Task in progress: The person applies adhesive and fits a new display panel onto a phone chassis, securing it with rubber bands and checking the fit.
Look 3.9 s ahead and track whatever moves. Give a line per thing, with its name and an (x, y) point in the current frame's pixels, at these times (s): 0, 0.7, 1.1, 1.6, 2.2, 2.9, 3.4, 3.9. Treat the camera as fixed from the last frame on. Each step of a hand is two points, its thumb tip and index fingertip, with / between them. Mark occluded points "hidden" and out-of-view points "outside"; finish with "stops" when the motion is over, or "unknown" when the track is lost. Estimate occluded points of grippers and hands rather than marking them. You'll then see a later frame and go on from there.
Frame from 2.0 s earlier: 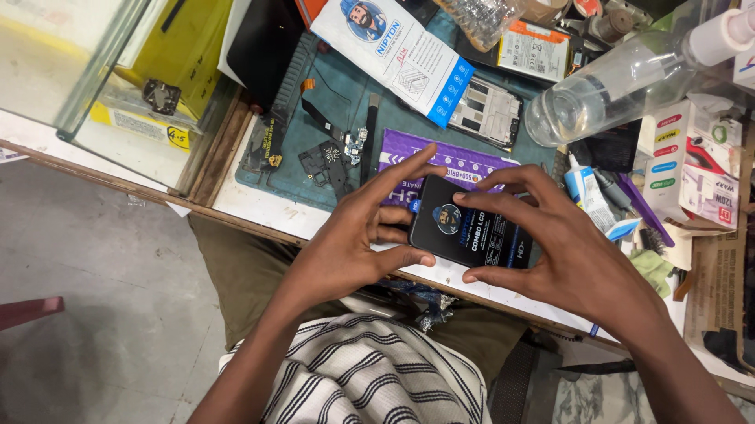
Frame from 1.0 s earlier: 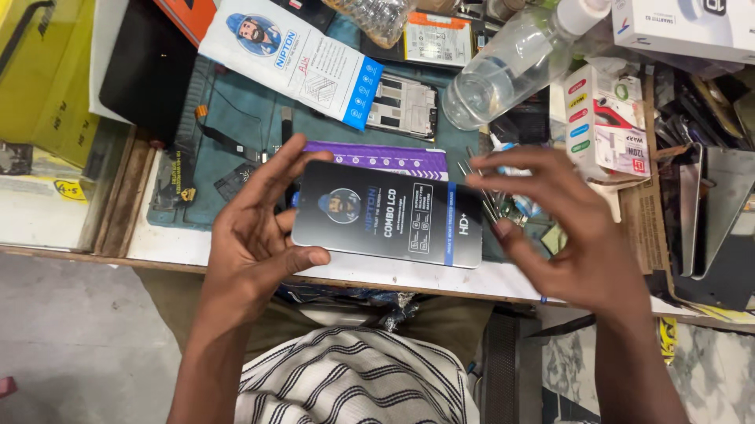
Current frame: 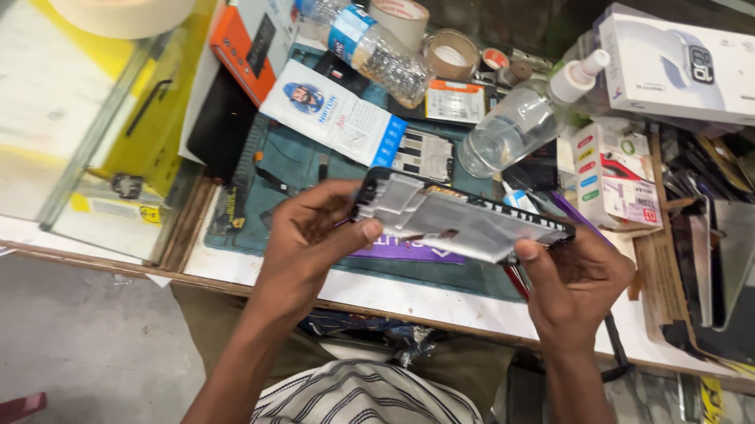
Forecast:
phone display panel with chassis: (460, 219) (421, 230) (426, 230) (411, 236) (358, 236) (308, 261) (359, 283) (381, 284)
left hand: (375, 230)/(374, 198) (378, 222)/(376, 208) (380, 236)/(381, 207) (368, 249)/(366, 219) (360, 264)/(352, 257) (324, 278)/(316, 258) (354, 300)/(348, 275) (374, 302)/(371, 279)
right hand: (526, 238)/(530, 242) (474, 272)/(473, 243) (471, 280)/(466, 251) (451, 285)/(451, 263) (536, 311)/(550, 279) (636, 278)/(637, 234) (630, 249)/(628, 225) (636, 235)/(636, 230)

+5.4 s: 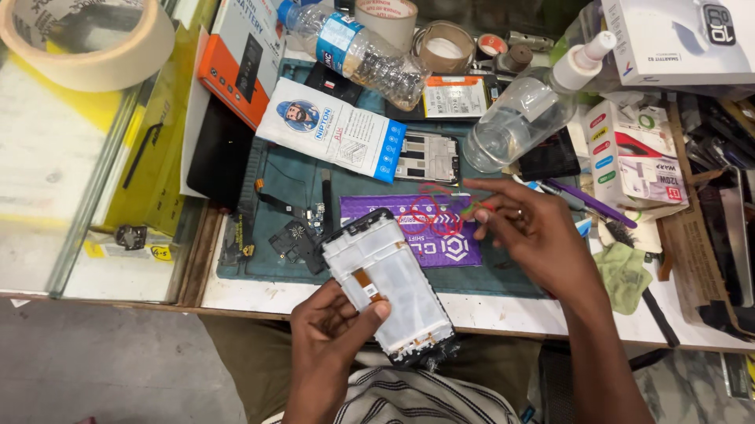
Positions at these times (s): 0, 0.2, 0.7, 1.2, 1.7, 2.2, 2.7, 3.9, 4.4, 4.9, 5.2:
phone display panel with chassis: (388, 286) (395, 283) (405, 284) (439, 281) (448, 273) (359, 317) (424, 350) outside outside (461, 180) (492, 225)
bunch of rubber bands: (442, 214) (434, 210) (439, 195) stops
green rubber band: (470, 212) (469, 215) (469, 222) (469, 229) (457, 266) (442, 312) (524, 268) (366, 10) (338, 14) (471, 169) (512, 208)
left hand: (383, 306)/(380, 280) (389, 301)/(390, 271) (398, 303)/(400, 277) (425, 299)/(428, 270) (434, 290)/(441, 270) (349, 336)/(376, 313) (400, 368)/(409, 350) (289, 27)/outside (299, 39)/outside (436, 206)/(431, 184) (456, 250)/(451, 230)
right hand: (480, 217)/(469, 189) (477, 218)/(468, 205) (480, 209)/(476, 189) (473, 222)/(466, 200) (449, 257)/(457, 220) (546, 306)/(497, 309) (617, 240)/(602, 200) (745, 320)/(747, 310) outside/(667, 5) (517, 186)/(533, 78) (527, 194)/(547, 106)

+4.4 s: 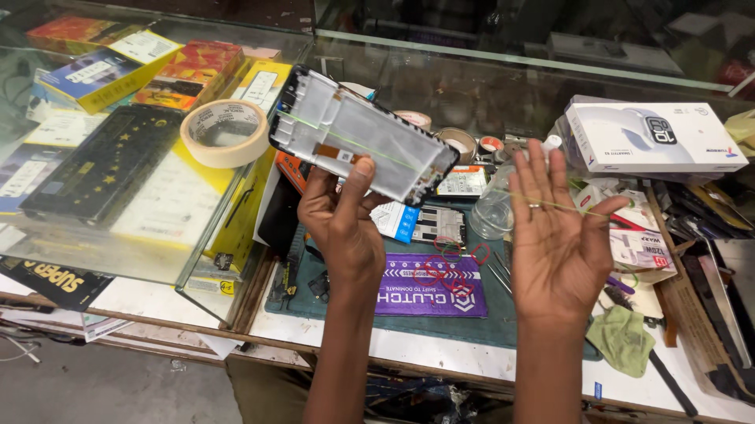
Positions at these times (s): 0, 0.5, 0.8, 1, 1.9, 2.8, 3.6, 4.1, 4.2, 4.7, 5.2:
phone display panel with chassis: (363, 135) (456, 242) (477, 270) (478, 273) (473, 262) (458, 304) (321, 347) (435, 357) (433, 360) (401, 376) (444, 355)
green rubber band: (383, 153) (461, 234) (488, 257) (489, 261) (475, 262) (458, 307) (318, 351) (429, 356) (426, 356) (392, 375) (434, 354)
red rubber band: hidden hidden hidden hidden hidden hidden (469, 303) (461, 311) (460, 313) (451, 323) hidden
left hand: (365, 164)/(355, 145) (440, 259)/(438, 247) (455, 289)/(452, 278) (456, 290)/(455, 277) (449, 282)/(439, 267) (451, 321)/(447, 297) (326, 365)/(317, 339) (421, 361)/(429, 336) (419, 359)/(429, 335) (386, 394)/(398, 354) (426, 356)/(436, 333)
right hand: (619, 201)/(564, 147) (489, 243)/(493, 183) (495, 247)/(501, 197) (498, 238)/(501, 210) (508, 244)/(518, 200) (491, 246)/(431, 242) (481, 306)/(482, 298) (459, 325)/(456, 309) (457, 328)/(450, 311) (467, 318)/(458, 302) (437, 326)/(435, 290)

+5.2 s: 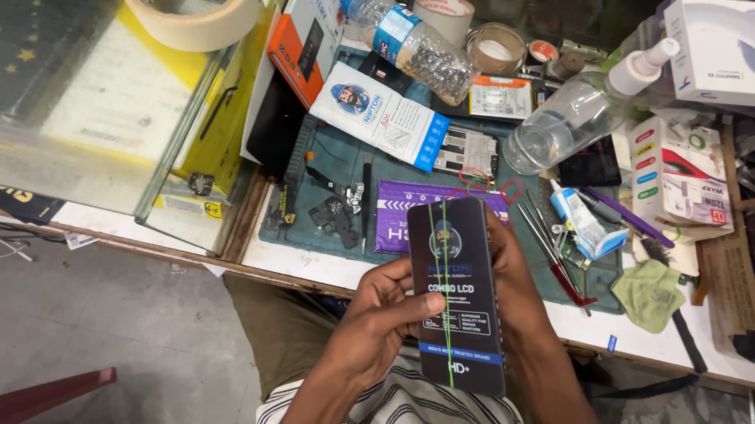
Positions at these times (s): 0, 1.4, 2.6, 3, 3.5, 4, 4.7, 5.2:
phone display panel with chassis: (455, 294) outside (523, 233) (541, 248) (551, 235) (535, 169) (494, 150) (492, 157)
green rubber band: (445, 292) (356, 16) (525, 237) (542, 250) (569, 223) (535, 164) (490, 149) (483, 161)
red rubber band: hidden (393, 19) (572, 248) (570, 232) (559, 218) (515, 164) (475, 155) (473, 165)
left hand: (438, 301)/(450, 270) (369, 36)/outside (497, 256)/(513, 215) (506, 270)/(518, 222) (518, 254)/(518, 224) (525, 202)/(525, 166) (494, 173)/(487, 138) (488, 175)/(481, 136)
right hand: (450, 259)/(452, 216) (744, 212)/(701, 124) (575, 231)/(583, 145) (545, 237)/(557, 177) (530, 226)/(593, 185) (469, 258)/(614, 155) (504, 241)/(552, 175) (541, 240)/(570, 196)

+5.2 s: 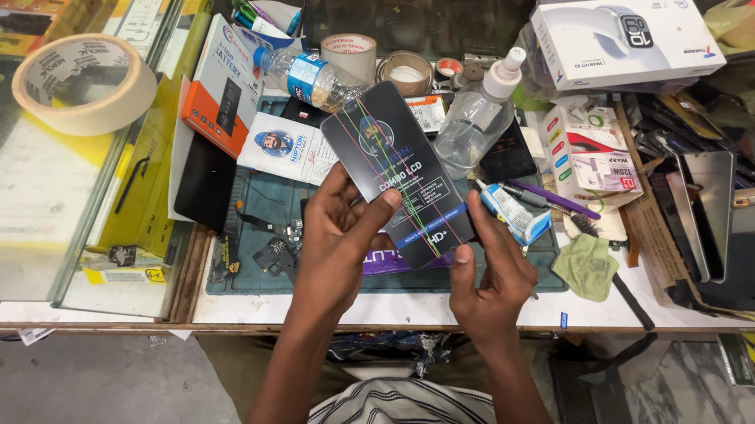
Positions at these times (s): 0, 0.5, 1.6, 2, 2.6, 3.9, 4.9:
phone display panel with chassis: (398, 175) (399, 191) (416, 208) (398, 260) (374, 332) (371, 321) (310, 274)
green rubber band: (390, 180) (389, 193) (407, 220) (391, 267) (379, 328) (369, 309) (327, 273)
red rubber band: (382, 186) (395, 189) (425, 212) (406, 265) (375, 346) (355, 305) (318, 279)
red rubber band: hidden hidden hidden hidden hidden (420, 265) (399, 236)
left hand: (394, 193)/(386, 159) (391, 201)/(382, 172) (404, 224)/(392, 185) (389, 313)/(380, 265) (384, 335)/(391, 322) (365, 312)/(377, 294) (318, 276)/(308, 260)
right hand: (462, 241)/(477, 196) (459, 255)/(503, 227) (469, 296)/(506, 276) (464, 249)/(468, 204) (410, 295)/(389, 255) (427, 260)/(422, 265) (513, 189)/(484, 128)

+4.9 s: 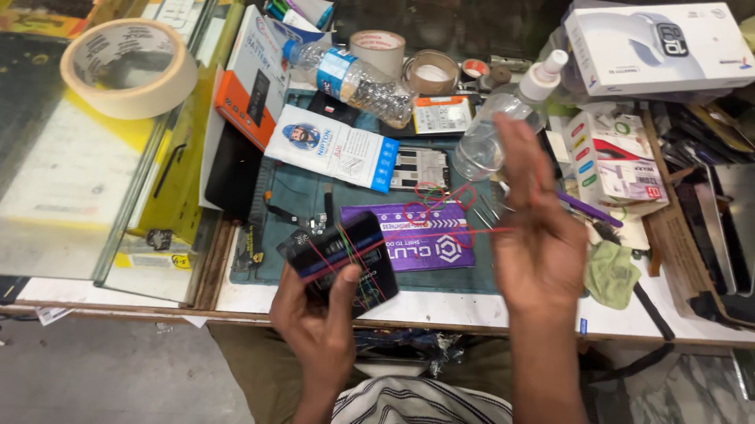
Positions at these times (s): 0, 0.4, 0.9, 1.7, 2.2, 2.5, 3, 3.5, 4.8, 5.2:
phone display panel with chassis: (342, 266) (366, 272) (425, 308) (400, 301) (408, 304) (409, 303) (387, 250) (402, 313) (429, 306) (422, 350)
green rubber band: (359, 266) (389, 249) (446, 311) (423, 303) (431, 302) (427, 296) (393, 258) (410, 312) (426, 289) (443, 339)
red rubber band: (349, 271) hidden hidden (436, 291) (430, 288) (404, 319) (396, 250) hidden (417, 283) hidden
red rubber band: (431, 234) (448, 237) (410, 289) (441, 277) (439, 284) (437, 277) (355, 233) (374, 357) (411, 360) (377, 383)
left hand: (350, 268)/(341, 252) (374, 271)/(364, 250) (414, 324)/(401, 305) (406, 311)/(405, 263) (418, 310)/(418, 260) (418, 303)/(418, 271) (376, 251)/(363, 224) (398, 330)/(384, 312) (429, 304)/(439, 280) (436, 349)/(439, 335)
right hand: (551, 193)/(523, 132) (459, 246)/(405, 173) (451, 199)/(405, 169) (440, 305)/(419, 256) (443, 281)/(439, 265) (452, 252)/(448, 236) (436, 286)/(436, 281) (419, 303)/(420, 291) (472, 288)/(459, 283) (480, 275)/(454, 287)

